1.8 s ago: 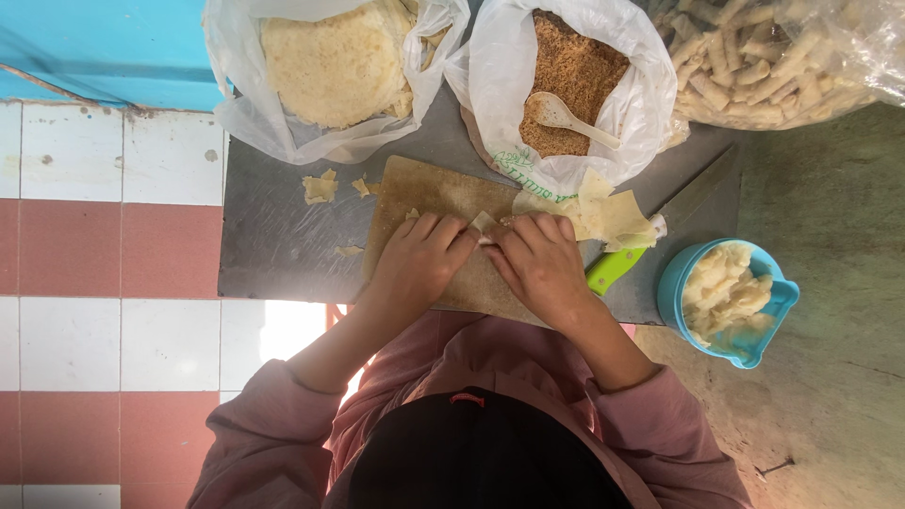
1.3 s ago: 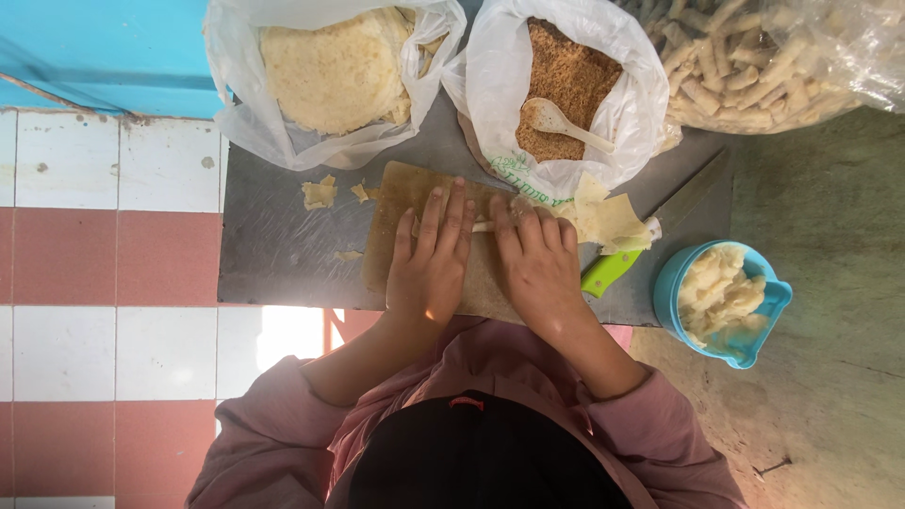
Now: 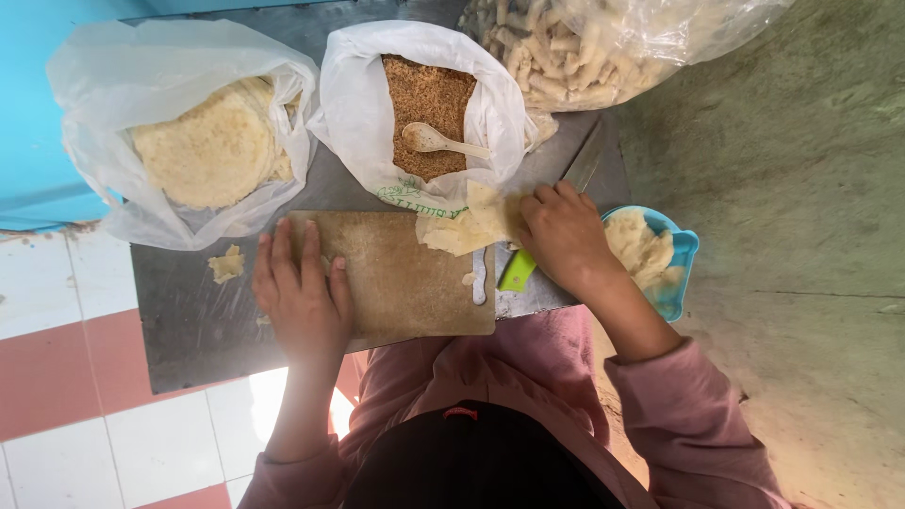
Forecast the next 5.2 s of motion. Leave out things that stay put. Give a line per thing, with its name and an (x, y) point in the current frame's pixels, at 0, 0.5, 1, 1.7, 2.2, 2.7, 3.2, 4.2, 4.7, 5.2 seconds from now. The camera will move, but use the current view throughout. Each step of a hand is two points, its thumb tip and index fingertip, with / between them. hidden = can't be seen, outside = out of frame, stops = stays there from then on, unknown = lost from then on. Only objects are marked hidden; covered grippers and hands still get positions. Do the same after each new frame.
pale pastry wrapper piece: (491, 212) (477, 224) (456, 272) (406, 275) (408, 275) (408, 275) (392, 279) (403, 278) stops
white plastic spoon: (438, 141) (438, 141) (438, 141) (438, 141) (438, 141) (438, 141) (438, 141) (450, 129) (460, 133) (452, 145)
left hand: (337, 260)/(312, 225) (432, 269)/(431, 245) (441, 271)/(444, 254) (397, 279)/(369, 238) (380, 286)/(373, 276) (382, 275)/(373, 273) (383, 286)/(374, 283) (378, 286)/(373, 280) stops
right hand: (525, 233)/(528, 220) (511, 205)/(511, 192) (492, 272)/(470, 271) (533, 286)/(524, 255) (663, 269)/(643, 249) (678, 280)/(659, 258) (424, 284)/(392, 253) (480, 130)/(480, 127) (501, 128)/(496, 127) (491, 138)/(486, 138)

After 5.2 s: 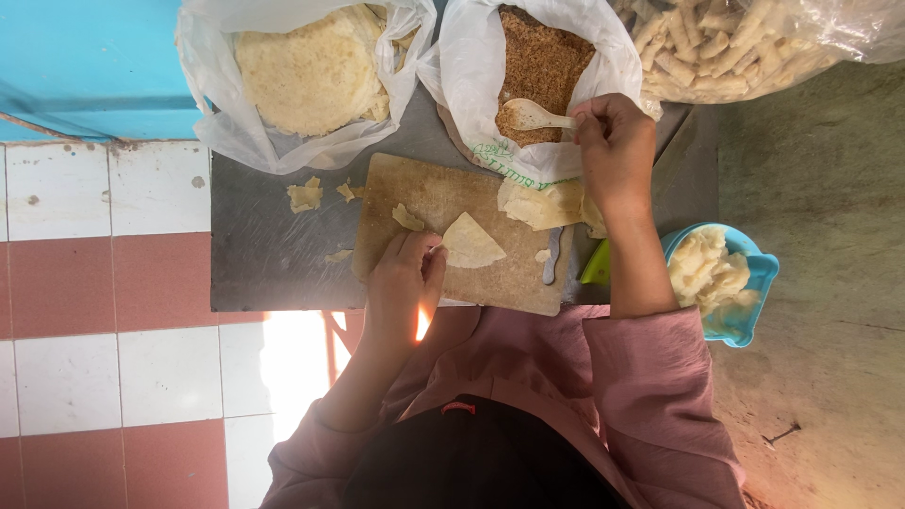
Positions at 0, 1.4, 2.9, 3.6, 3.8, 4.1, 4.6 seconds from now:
white plastic spoon: (542, 117) (495, 247) (538, 123) stops
left hand: (441, 253)/(436, 244) (443, 257)/(443, 242) (453, 258)/(453, 236) (447, 269)/(455, 252) (446, 268)/(451, 254) (448, 265)/(452, 256) (452, 262)/(454, 238)
right hand: (585, 117)/(580, 116) (524, 274)/(524, 271) (475, 256)/(484, 235) (483, 275)/(476, 260) (494, 263)/(485, 253) (479, 251)/(480, 230) (478, 249)/(471, 233)

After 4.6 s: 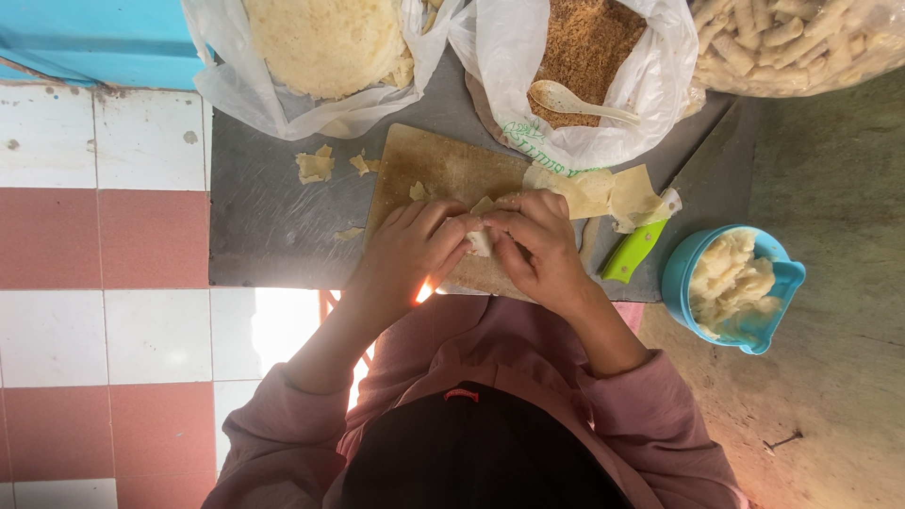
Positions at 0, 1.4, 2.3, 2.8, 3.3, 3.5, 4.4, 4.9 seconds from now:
pale pastry wrapper piece: (479, 232) (486, 218) (483, 215) (482, 209) (491, 200) (483, 195) hidden hidden
pale pastry wrapper piece: (633, 197) (633, 197) (633, 197) (633, 197) (633, 197) (633, 197) (633, 197) (634, 171)
left hand: (468, 247)/(473, 222) (475, 228)/(463, 228) (471, 226)/(468, 219) (453, 250)/(465, 199) (454, 212)/(472, 158) (434, 202)/(450, 143) (364, 188)/(337, 142) (418, 211)/(409, 175)
right hand: (494, 235)/(489, 218) (489, 242)/(499, 233) (492, 231)/(493, 219) (502, 247)/(494, 206) (512, 224)/(514, 178) (498, 221)/(499, 189) unknown

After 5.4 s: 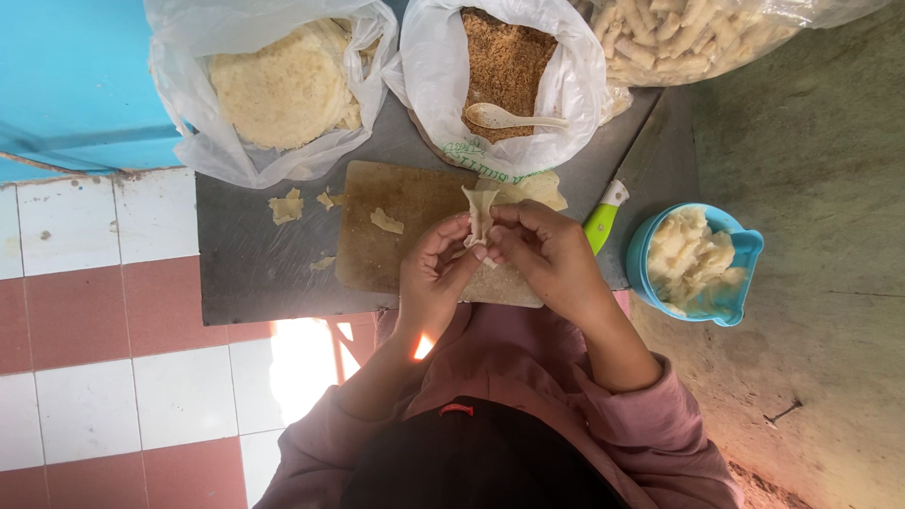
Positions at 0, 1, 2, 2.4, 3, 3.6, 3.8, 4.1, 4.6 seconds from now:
pale pastry wrapper piece: (481, 218) (451, 239) (447, 252) (445, 255) (451, 254) (448, 258) (456, 251) (444, 259) (455, 254)
torn pastry wrapper piece: hidden (572, 173) (553, 188) stops
left hand: (484, 252)/(475, 217) (437, 241)/(431, 229) (428, 258)/(413, 223) (422, 262)/(410, 227) (418, 257)/(405, 227) (436, 269)/(419, 237) (424, 262)/(413, 237) (429, 265)/(412, 238) (427, 263)/(420, 260)
right hand: (503, 233)/(493, 216) (565, 195)/(574, 178) (594, 282)/(594, 244) (710, 274)/(702, 244) (584, 268)/(558, 263) (482, 266)/(447, 229) (500, 244)/(461, 203) (479, 258)/(446, 219) (547, 120)/(552, 114)

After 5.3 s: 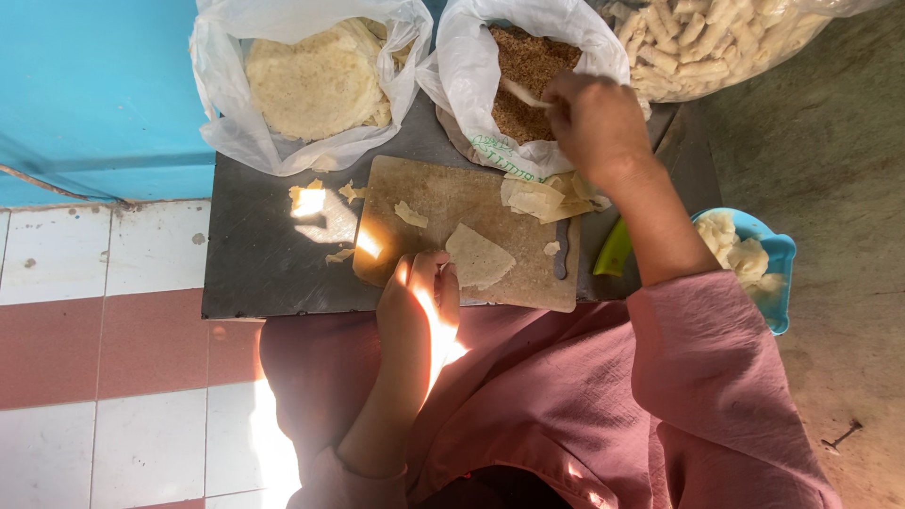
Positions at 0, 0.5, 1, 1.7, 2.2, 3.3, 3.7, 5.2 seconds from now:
white plastic spoon: (526, 96) (543, 104) (561, 110) (506, 266) (550, 146) (551, 107) stops
right hand: (556, 102)/(555, 105) (574, 87)/(563, 89) (602, 102)/(588, 102) (537, 279)/(526, 268) (591, 178)/(579, 160) (504, 261)/(515, 254) (504, 253)/(501, 249) (500, 286)/(482, 268)

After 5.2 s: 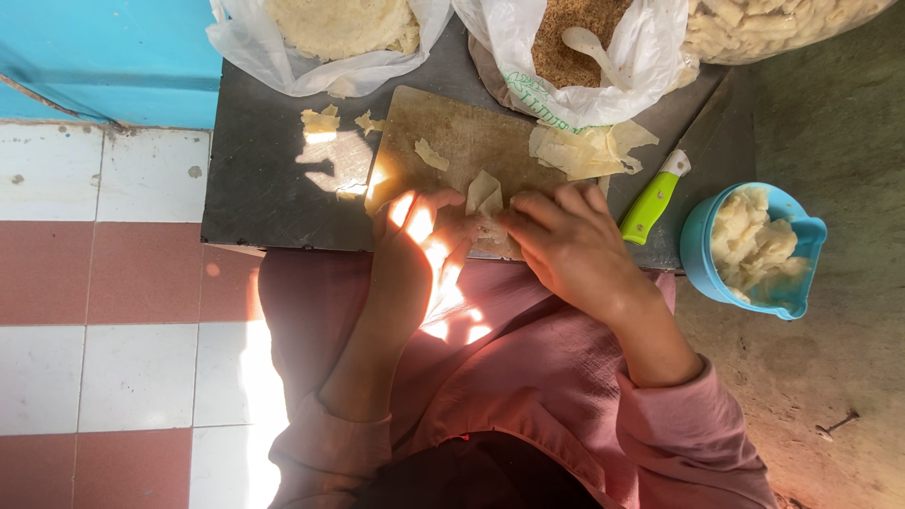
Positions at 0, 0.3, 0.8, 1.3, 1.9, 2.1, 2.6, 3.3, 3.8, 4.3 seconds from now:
pale pastry wrapper piece: (484, 202) (484, 201) (481, 195) (479, 192) (483, 189) (485, 183) (475, 183) (472, 171) hidden hidden
left hand: (471, 235)/(475, 219) (475, 247)/(479, 219) (471, 209)/(465, 204) (473, 213)/(467, 205) (477, 210)/(478, 200) (469, 212)/(474, 193) (473, 196)/(476, 169) (443, 177)/(456, 138) (377, 142)/(363, 102) (381, 139)/(367, 104)
right hand: (516, 243)/(500, 221) (506, 221)/(504, 213) (492, 211)/(501, 207) (493, 214)/(493, 204) (492, 215)/(495, 196) (492, 212)/(491, 182) (489, 207)/(483, 188) (491, 186)/(490, 159) (661, 15)/outside outside

